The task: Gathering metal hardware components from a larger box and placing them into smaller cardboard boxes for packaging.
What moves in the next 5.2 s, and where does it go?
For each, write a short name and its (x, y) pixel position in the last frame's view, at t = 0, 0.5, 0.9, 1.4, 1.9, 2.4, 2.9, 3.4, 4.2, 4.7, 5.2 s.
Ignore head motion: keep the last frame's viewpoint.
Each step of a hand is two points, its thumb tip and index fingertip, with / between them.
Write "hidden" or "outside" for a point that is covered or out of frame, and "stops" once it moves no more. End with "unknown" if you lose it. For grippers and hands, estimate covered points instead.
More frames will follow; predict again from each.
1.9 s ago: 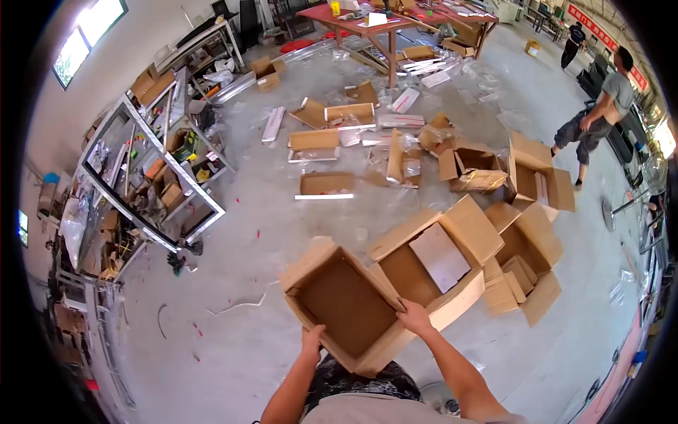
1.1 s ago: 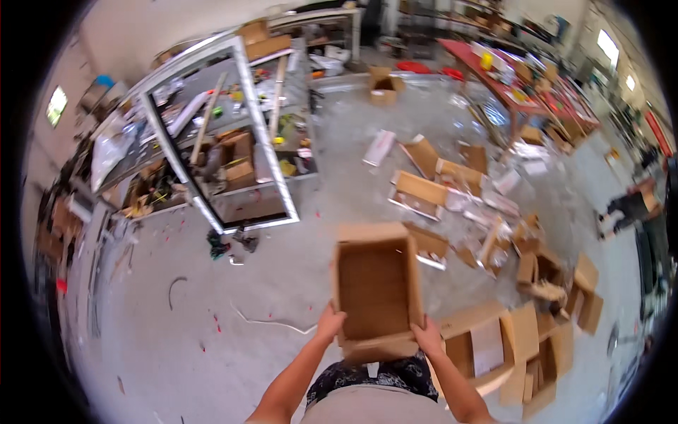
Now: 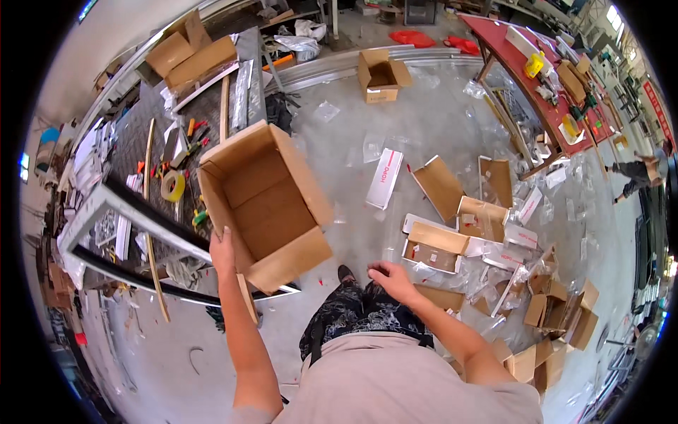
plain open cardboard box: (265, 206) (242, 160) (244, 148) (235, 136) stops
flat HOPO box with hinged lid: (203, 73) (203, 73) (203, 73) (203, 73) (203, 73) (203, 73) (203, 73) (200, 83) (205, 95) (215, 84) (215, 84)
bunch of white paper sheets: hidden hidden hidden hidden hidden hidden (183, 52) (183, 52) (190, 51) (184, 23) (194, 31)
left hand: (225, 227)/(220, 227) (203, 179)/(188, 179) (237, 150)/(220, 149) (229, 87)/(217, 92) (227, 50)/(219, 54) (186, 35)/(177, 35) (209, 40)/(203, 38) (219, 49)/(212, 53) (211, 69)/(212, 71) (187, 27)/(176, 30) (208, 28)/(201, 28)
right hand: (372, 270)/(372, 266) (392, 213)/(390, 214) (421, 139)/(419, 141) (353, 92)/(350, 96) (304, 47)/(304, 53) (234, 30)/(233, 34) (237, 50)/(239, 50) outside/(201, 0) (193, 42)/(189, 44) (190, 17)/(185, 17) (187, 85)/(186, 88)

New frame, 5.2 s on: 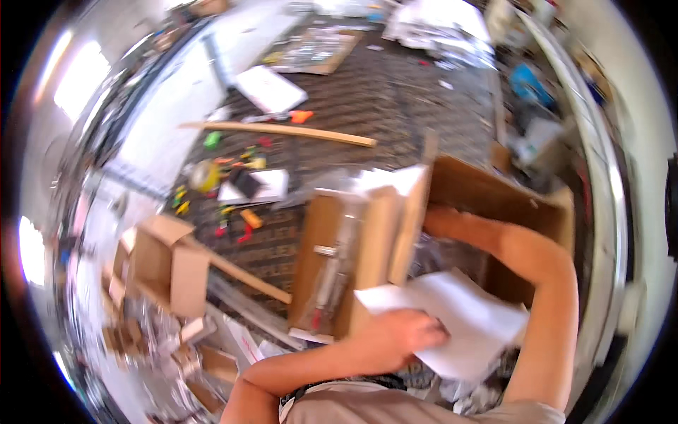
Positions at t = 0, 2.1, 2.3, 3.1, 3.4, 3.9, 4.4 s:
HOPPE printed cardboard box: (482, 233) hidden (489, 236) (489, 207) (498, 146) (483, 109) (483, 109)
bunch of white paper sheets: (450, 320) (435, 304) (426, 332) (287, 178) (235, 182) (246, 200) (242, 227)
white paper sheet with a tear: (415, 332) (415, 332) (415, 332) (415, 332) (415, 332) (415, 332) (424, 210)
left hand: (417, 354)/(442, 339) (323, 348)/(329, 327) (320, 347)/(330, 322) (224, 213)/(232, 205) (186, 220)/(193, 215) (212, 230)/(214, 230) (210, 262)/(215, 258)

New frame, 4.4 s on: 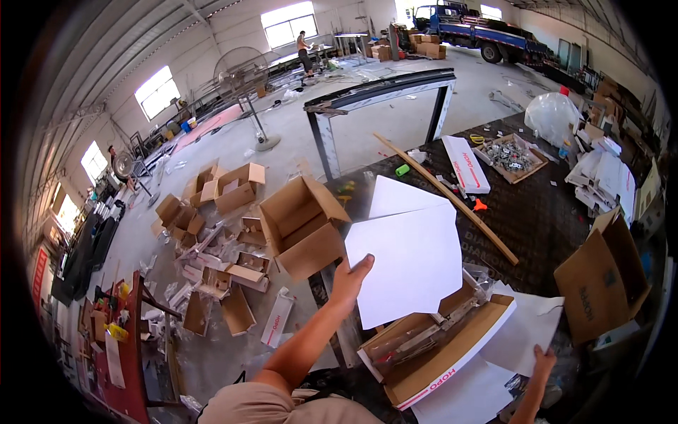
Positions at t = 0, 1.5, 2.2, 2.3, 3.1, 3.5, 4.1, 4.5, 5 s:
plain open cardboard box: (303, 226) (295, 222) (298, 216) (298, 217) (304, 217) (299, 215) (292, 215) (292, 215) (300, 220)
bunch of white paper sheets: (408, 252) (284, 273) (290, 270) (291, 272) hidden hidden (271, 269) (273, 264) (278, 265)
white paper sheet with a tear: (524, 329) (266, 209) (258, 202) (262, 205) (303, 219) (308, 229) (270, 200) (279, 212) (275, 209)
left hand: (370, 256)/(368, 255) (284, 263)/(290, 261) (293, 261)/(298, 257) (292, 262)/(297, 258) (275, 263)/(279, 261) (270, 259)/(273, 258) (275, 262)/(279, 261) (278, 261)/(282, 262) (282, 264)/(286, 264)
right hand: (540, 347)/(543, 345) (342, 244)/(359, 236) (341, 239)/(359, 224) (338, 243)/(356, 237) (281, 233)/(292, 230) (279, 235)/(287, 238) (298, 263)/(308, 251) (327, 241)/(346, 240) (333, 239)/(353, 229)

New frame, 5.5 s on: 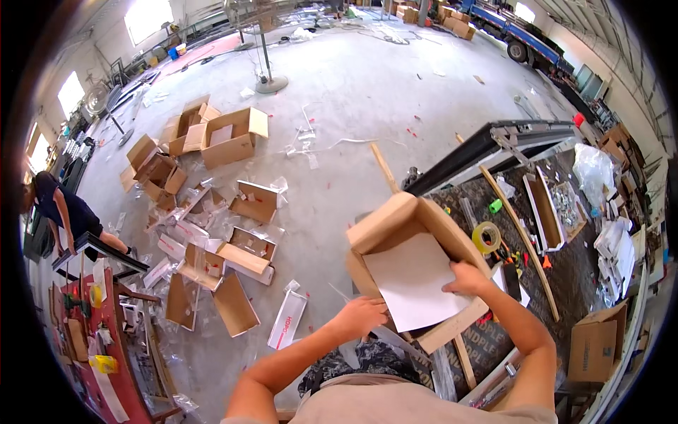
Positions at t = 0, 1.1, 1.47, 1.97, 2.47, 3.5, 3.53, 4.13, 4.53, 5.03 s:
plain open cardboard box: (413, 272) (413, 278) (407, 266) (412, 265) (407, 259) stops
bunch of white paper sheets: (387, 337) (371, 336) (380, 328) (384, 324) (384, 321) (382, 332) (382, 332) (383, 328) (378, 333) (389, 331)
white paper sheet with a tear: (414, 281) (415, 286) (416, 270) (430, 273) (412, 260) (404, 258) (403, 257) (407, 256) (402, 262) (404, 260)
left hand: (378, 324)/(380, 324) (375, 321)/(384, 321) (376, 315)/(382, 313) (385, 314)/(391, 313) (385, 312)/(390, 311) (387, 314)/(389, 314) (386, 313)/(388, 313) (389, 314)/(391, 315) (386, 313)/(389, 313) (379, 315)/(384, 316)
right hand: (445, 292)/(454, 270) (447, 280)/(448, 266) (470, 263)/(458, 262) (455, 283)/(457, 274) (438, 273)/(442, 263) (411, 306)/(420, 264) (409, 305)/(418, 263) (386, 281)/(370, 255) (438, 297)/(440, 264) (386, 276)/(396, 270)

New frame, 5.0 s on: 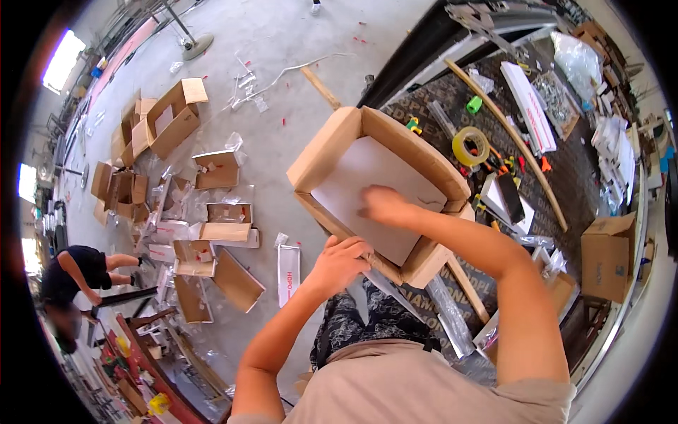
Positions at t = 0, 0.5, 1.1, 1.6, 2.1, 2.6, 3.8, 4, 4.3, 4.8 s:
bunch of white paper sheets: (376, 288) (376, 284) (373, 294) (371, 293) (371, 296) (370, 292) (371, 292) (372, 290) (372, 298) (413, 338)
left hand: (360, 272)/(365, 272) (364, 277)/(368, 267) (371, 277)/(375, 275) (370, 275)/(373, 274) (374, 274)/(377, 273) (371, 270)/(376, 270) (371, 270)/(375, 269) (370, 268)/(375, 266) (352, 287)/(358, 284) (412, 332)/(410, 326)
right hand: (359, 217)/(370, 206) (339, 203)/(350, 191) (341, 207)/(337, 195) (357, 228)/(348, 214) (348, 221)/(335, 205) (341, 214)/(334, 205) (408, 255)/(407, 238) (407, 245)/(405, 233) (384, 272)/(389, 250) (435, 359)/(439, 348)

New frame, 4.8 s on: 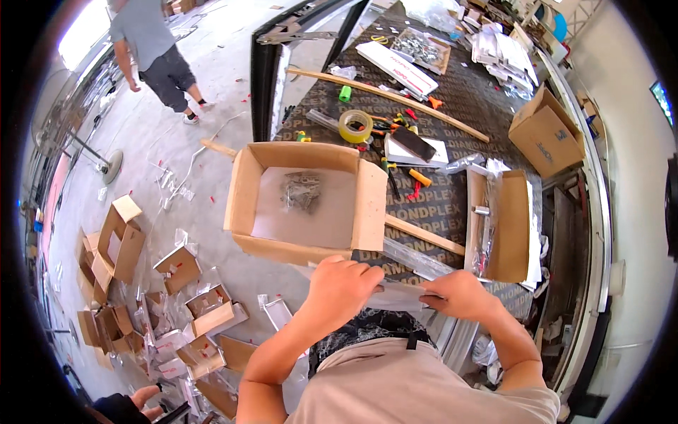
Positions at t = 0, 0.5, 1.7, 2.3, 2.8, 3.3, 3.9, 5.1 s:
plain open cardboard box: (305, 204) (305, 204) (306, 210) (161, 254) (147, 197) (158, 105) (230, 46) (396, 16)
bunch of white paper sheets: (387, 295) (408, 248) hidden hidden hidden hidden hidden hidden
white paper sheet with a tear: (304, 208) (304, 208) (306, 211) (164, 253) (148, 198) (162, 105) (230, 47) (392, 14)
clear bag of metal parts: (301, 191) (301, 191) (302, 199) (162, 247) (153, 195) (166, 107) (235, 53) (394, 22)
left hand: (379, 289)/(371, 283) (406, 216)/(399, 206) (277, 260)/(280, 259) (167, 309)/(171, 307) (139, 236)/(139, 239) (139, 136)/(144, 139) (207, 57)/(209, 61) (385, 14)/(385, 20)
right hand: (423, 303)/(420, 292) (435, 272)/(435, 265) (384, 226)/(390, 206) (199, 254)/(213, 236) (178, 213)/(191, 202) (174, 115)/(190, 107) (228, 58)/(243, 60) (379, 21)/(380, 31)

